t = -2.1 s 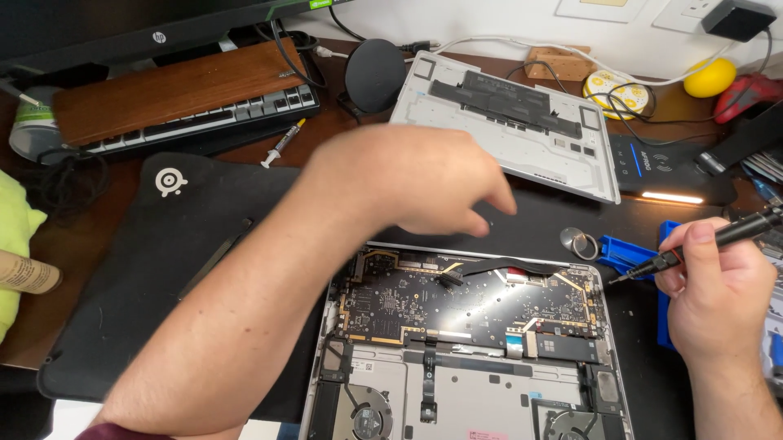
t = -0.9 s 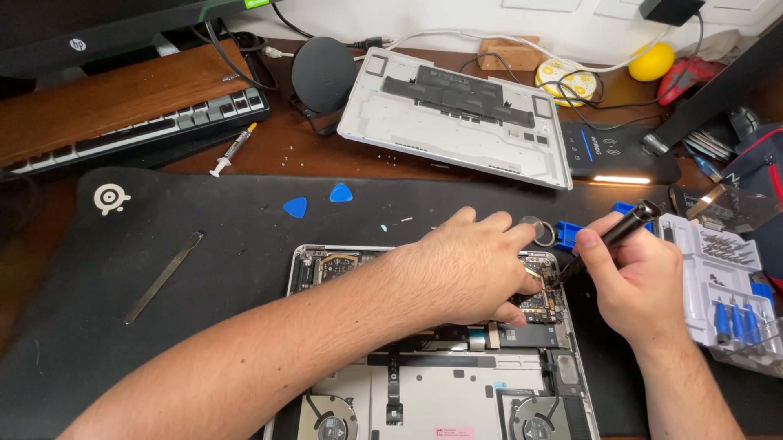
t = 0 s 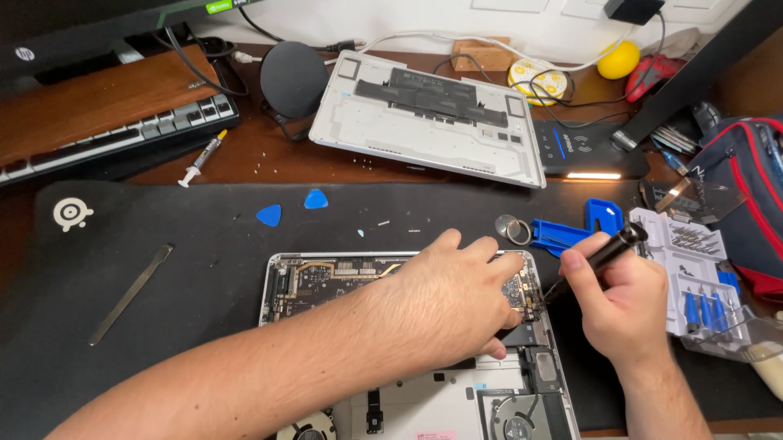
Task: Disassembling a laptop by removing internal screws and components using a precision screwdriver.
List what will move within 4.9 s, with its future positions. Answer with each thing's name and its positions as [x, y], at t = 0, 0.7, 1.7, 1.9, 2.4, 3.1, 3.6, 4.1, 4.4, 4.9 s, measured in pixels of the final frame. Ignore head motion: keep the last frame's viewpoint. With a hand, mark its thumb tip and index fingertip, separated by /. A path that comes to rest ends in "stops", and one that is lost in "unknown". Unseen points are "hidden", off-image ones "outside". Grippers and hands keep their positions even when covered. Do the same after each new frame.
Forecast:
black precision screwdriver: [592, 264] [589, 268] [603, 275] [606, 277] [580, 281] [585, 284] [578, 287] [567, 294] [576, 280] [577, 276]
left hand: [505, 356]/[506, 324] [505, 355]/[505, 325] [606, 284]/[598, 295] [574, 267]/[579, 281] [504, 94]/[511, 126] [527, 223]/[533, 236] [521, 223]/[515, 233] [524, 231]/[528, 250] [518, 231]/[520, 254] [520, 235]/[518, 255]
right hand: [571, 253]/[567, 273] [568, 258]/[566, 276] [589, 297]/[586, 261] [600, 284]/[611, 283] [557, 289]/[574, 261] [561, 267]/[612, 291] [558, 270]/[619, 289] [551, 273]/[610, 292] [553, 295]/[573, 260] [558, 298]/[579, 259]

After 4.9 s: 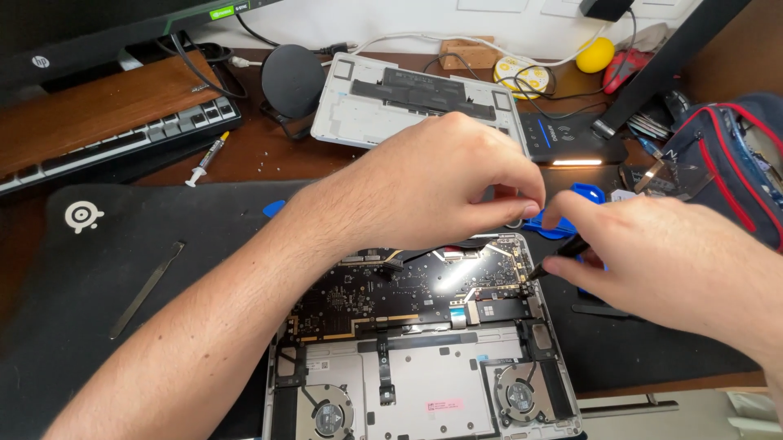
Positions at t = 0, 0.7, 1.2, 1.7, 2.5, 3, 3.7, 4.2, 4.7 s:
black precision screwdriver: [573, 248] [657, 246] [632, 294] [645, 305] hidden hidden [661, 307] [591, 310] [594, 313]
left hand: [524, 204]/[522, 223] [535, 197]/[524, 211] [490, 240]/[491, 230] [205, 322]/[216, 302] [203, 284]/[214, 271] [229, 290]/[233, 268] [232, 269]/[235, 270] [219, 266]/[228, 265] [224, 267]/[232, 264]
right hand: [556, 269]/[573, 233] [673, 228]/[679, 238] [681, 297]/[634, 286] [667, 300]/[667, 304] unknown

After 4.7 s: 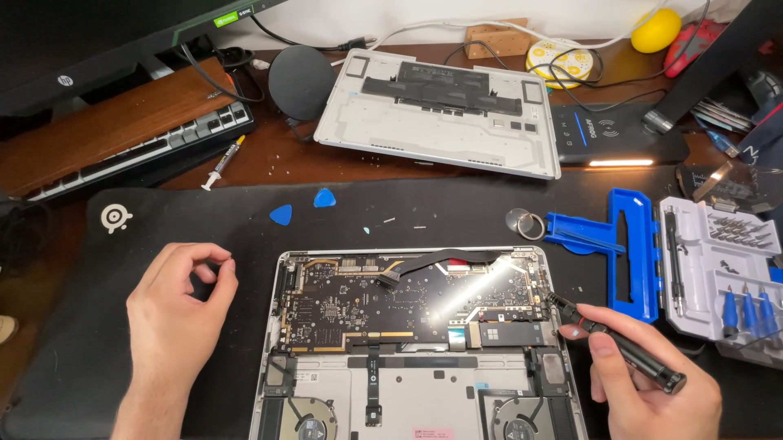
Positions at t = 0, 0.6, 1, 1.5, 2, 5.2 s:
black precision screwdriver: [614, 342] [631, 348] [629, 348] [599, 327] [660, 333] outside
left hand: [222, 268]/[228, 266] [223, 268]/[231, 266] [226, 264]/[238, 258] [235, 264]/[246, 249] [290, 343]/[300, 326] outside
right hand: [598, 329]/[584, 309] [619, 326]/[599, 317] [617, 326]/[598, 311] [580, 323]/[569, 297] [671, 322]/[637, 302] outside

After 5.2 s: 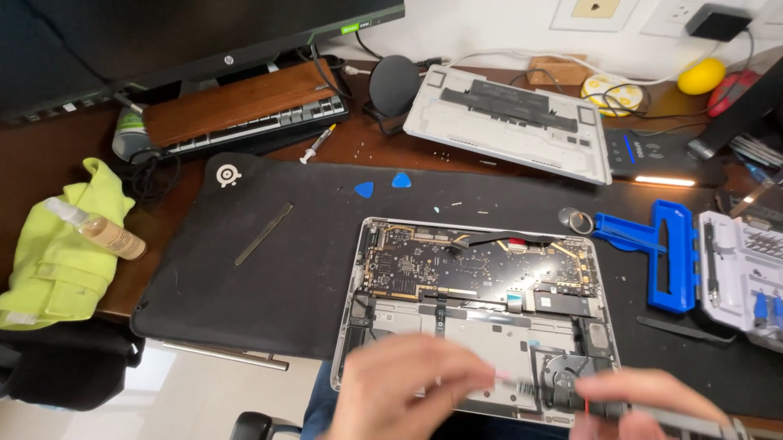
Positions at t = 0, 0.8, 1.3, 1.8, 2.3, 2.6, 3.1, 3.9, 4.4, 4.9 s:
black precision screwdriver: [618, 409] [553, 162] [551, 166] [553, 167] [551, 168] [553, 167] [550, 169] [552, 168] [557, 177] [474, 296]
tiny screw: hidden [478, 159] [477, 164] [477, 165] [476, 166] [476, 165] [477, 167] [479, 170] [479, 198] [389, 338]
left hand: [488, 377]/[493, 374] [472, 164]/[477, 162] [472, 169]/[474, 170] [471, 169]/[473, 169] [471, 170]/[473, 170] [470, 169]/[472, 170] [467, 170]/[473, 171] [471, 172]/[475, 174] [418, 173]/[420, 175] [323, 371]/[335, 419]
right hand: [625, 406]/[578, 391] [557, 154]/[533, 155] [552, 159]/[528, 158] [553, 160]/[532, 158] [551, 160]/[529, 161] [554, 160]/[534, 161] [544, 162]/[528, 161] [538, 163]/[530, 169] [552, 169]/[537, 175] [461, 294]/[451, 293]

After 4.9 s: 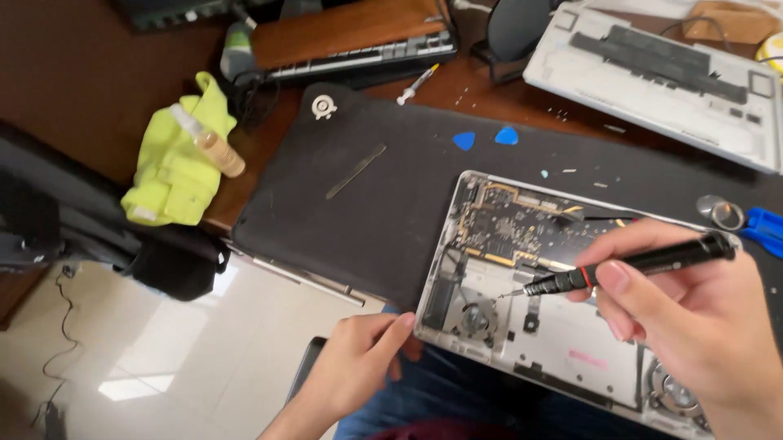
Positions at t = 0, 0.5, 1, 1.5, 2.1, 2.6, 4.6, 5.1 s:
black precision screwdriver: [618, 270] [508, 338] [474, 330] [473, 331] [481, 327] [591, 291] hidden hidden
left hand: [410, 315]/[415, 362] [432, 308]/[441, 339] [431, 309]/[436, 339] [429, 307]/[436, 339] [429, 306]/[439, 338] [429, 309]/[428, 285] [515, 139]/[516, 139] [509, 136]/[517, 129]
right hand: [603, 266]/[583, 263] [490, 333]/[484, 336] [456, 329]/[449, 327] [454, 328]/[450, 326] [463, 328]/[457, 324] [590, 278]/[567, 281] unknown

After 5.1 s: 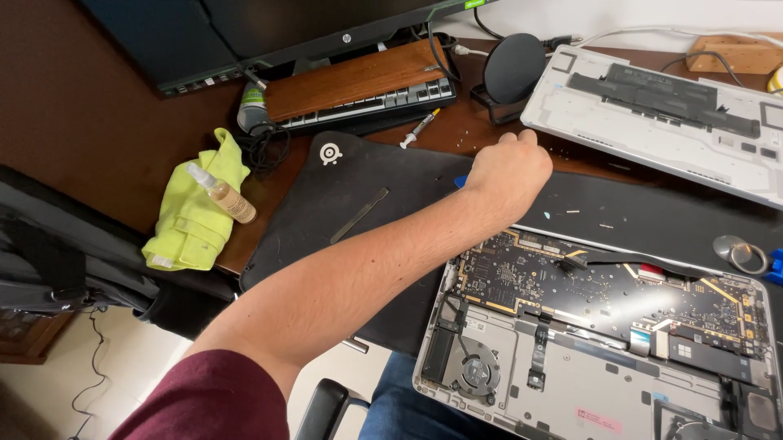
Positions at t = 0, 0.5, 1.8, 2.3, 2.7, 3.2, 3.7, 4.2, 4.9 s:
black precision screwdriver: hidden outside [738, 229] [742, 229] [731, 231] [715, 242] [708, 238] [740, 217] [534, 368]
left hand: [514, 183]/[521, 177] [605, 197]/[599, 192] [610, 222]/[595, 182] [608, 222]/[596, 184] [608, 221]/[591, 182] [606, 223]/[586, 185] [606, 222]/[592, 182] [589, 199]/[583, 176] [448, 373]/[475, 286]

